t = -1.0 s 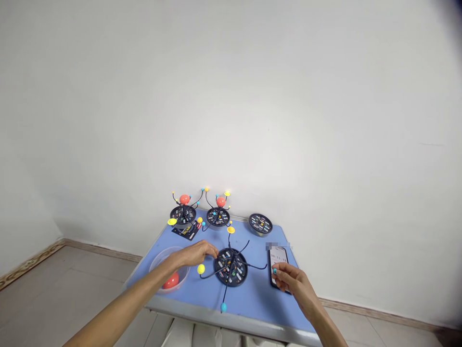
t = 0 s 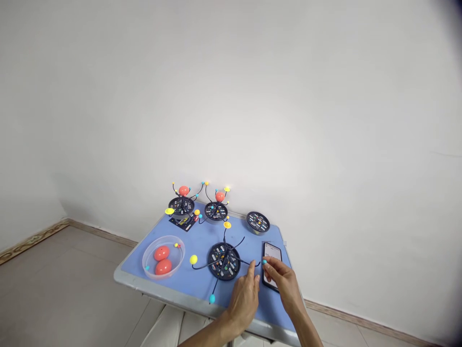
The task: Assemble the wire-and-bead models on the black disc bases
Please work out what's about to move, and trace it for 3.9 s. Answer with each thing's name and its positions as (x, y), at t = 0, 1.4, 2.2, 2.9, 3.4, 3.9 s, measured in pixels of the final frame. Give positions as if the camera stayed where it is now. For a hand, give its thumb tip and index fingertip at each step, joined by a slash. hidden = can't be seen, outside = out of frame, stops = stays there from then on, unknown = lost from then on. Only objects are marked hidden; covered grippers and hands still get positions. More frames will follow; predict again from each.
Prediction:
left hand: (257, 274)/(257, 260) (257, 266)/(263, 279) (257, 266)/(263, 278) (257, 269)/(263, 271) unknown
right hand: (264, 262)/(262, 260) (259, 262)/(257, 263) (262, 261)/(258, 274) (262, 265)/(253, 266) (257, 261)/(255, 259) (159, 257)/(160, 272)

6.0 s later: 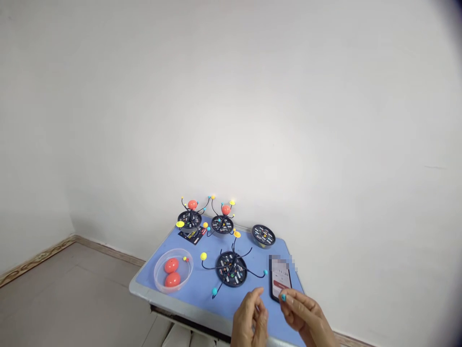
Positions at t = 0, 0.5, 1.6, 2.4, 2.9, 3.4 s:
small blue bead: (284, 298) (263, 250) (252, 247) (252, 249) hidden hidden
right hand: (283, 293)/(281, 303) (264, 250)/(263, 253) (252, 247)/(250, 250) (253, 249)/(250, 251) unknown

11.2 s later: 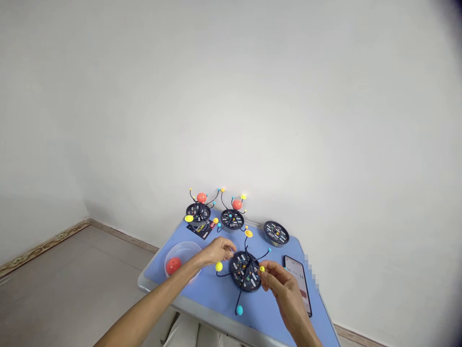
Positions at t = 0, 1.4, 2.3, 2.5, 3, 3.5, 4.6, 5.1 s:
small yellow bead: (262, 269) (237, 255) hidden hidden hidden hidden (237, 254) (237, 254)
left hand: (237, 256)/(238, 254) (241, 261)/(239, 261) (240, 260)/(237, 262) (242, 259)/(237, 262) (241, 260)/(236, 261) (240, 261)/(237, 262) (192, 256)/(193, 263) (196, 253)/(197, 257)
right hand: (261, 269)/(259, 269) (241, 252)/(234, 260) (240, 253)/(234, 259) (240, 253)/(237, 259) stops

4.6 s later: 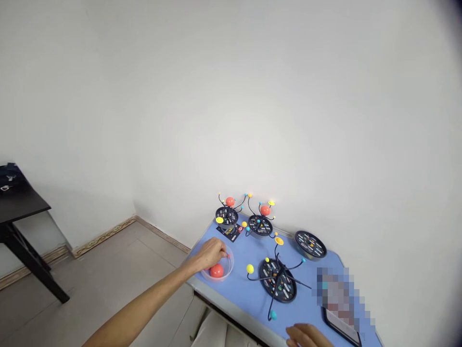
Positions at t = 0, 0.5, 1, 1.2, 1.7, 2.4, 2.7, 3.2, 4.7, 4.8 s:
small red bead: hidden hidden (257, 280) (268, 300) (270, 302) (280, 304) (301, 272) (291, 249) (276, 250) (276, 250)
left hand: (223, 255)/(224, 261) (227, 253)/(228, 257) (259, 276)/(256, 285) (271, 297)/(269, 306) (276, 304)/(273, 309) (287, 304)/(282, 308) (272, 250)/(268, 256) (278, 255)/(278, 252) (283, 257)/(281, 260) (280, 257)/(281, 260)

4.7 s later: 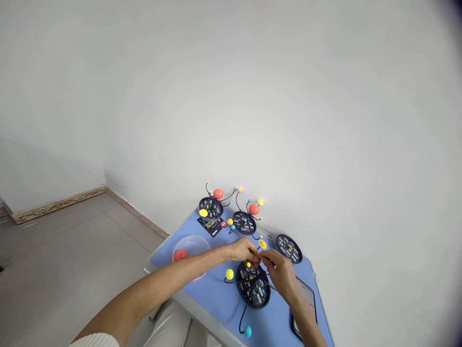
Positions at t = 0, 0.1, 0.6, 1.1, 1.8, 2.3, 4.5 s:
left hand: (263, 262)/(261, 264) (260, 260)/(261, 264) (261, 263)/(261, 266) (262, 265)/(259, 267) (263, 263)/(257, 265) (264, 263)/(257, 265) (189, 266)/(193, 270)

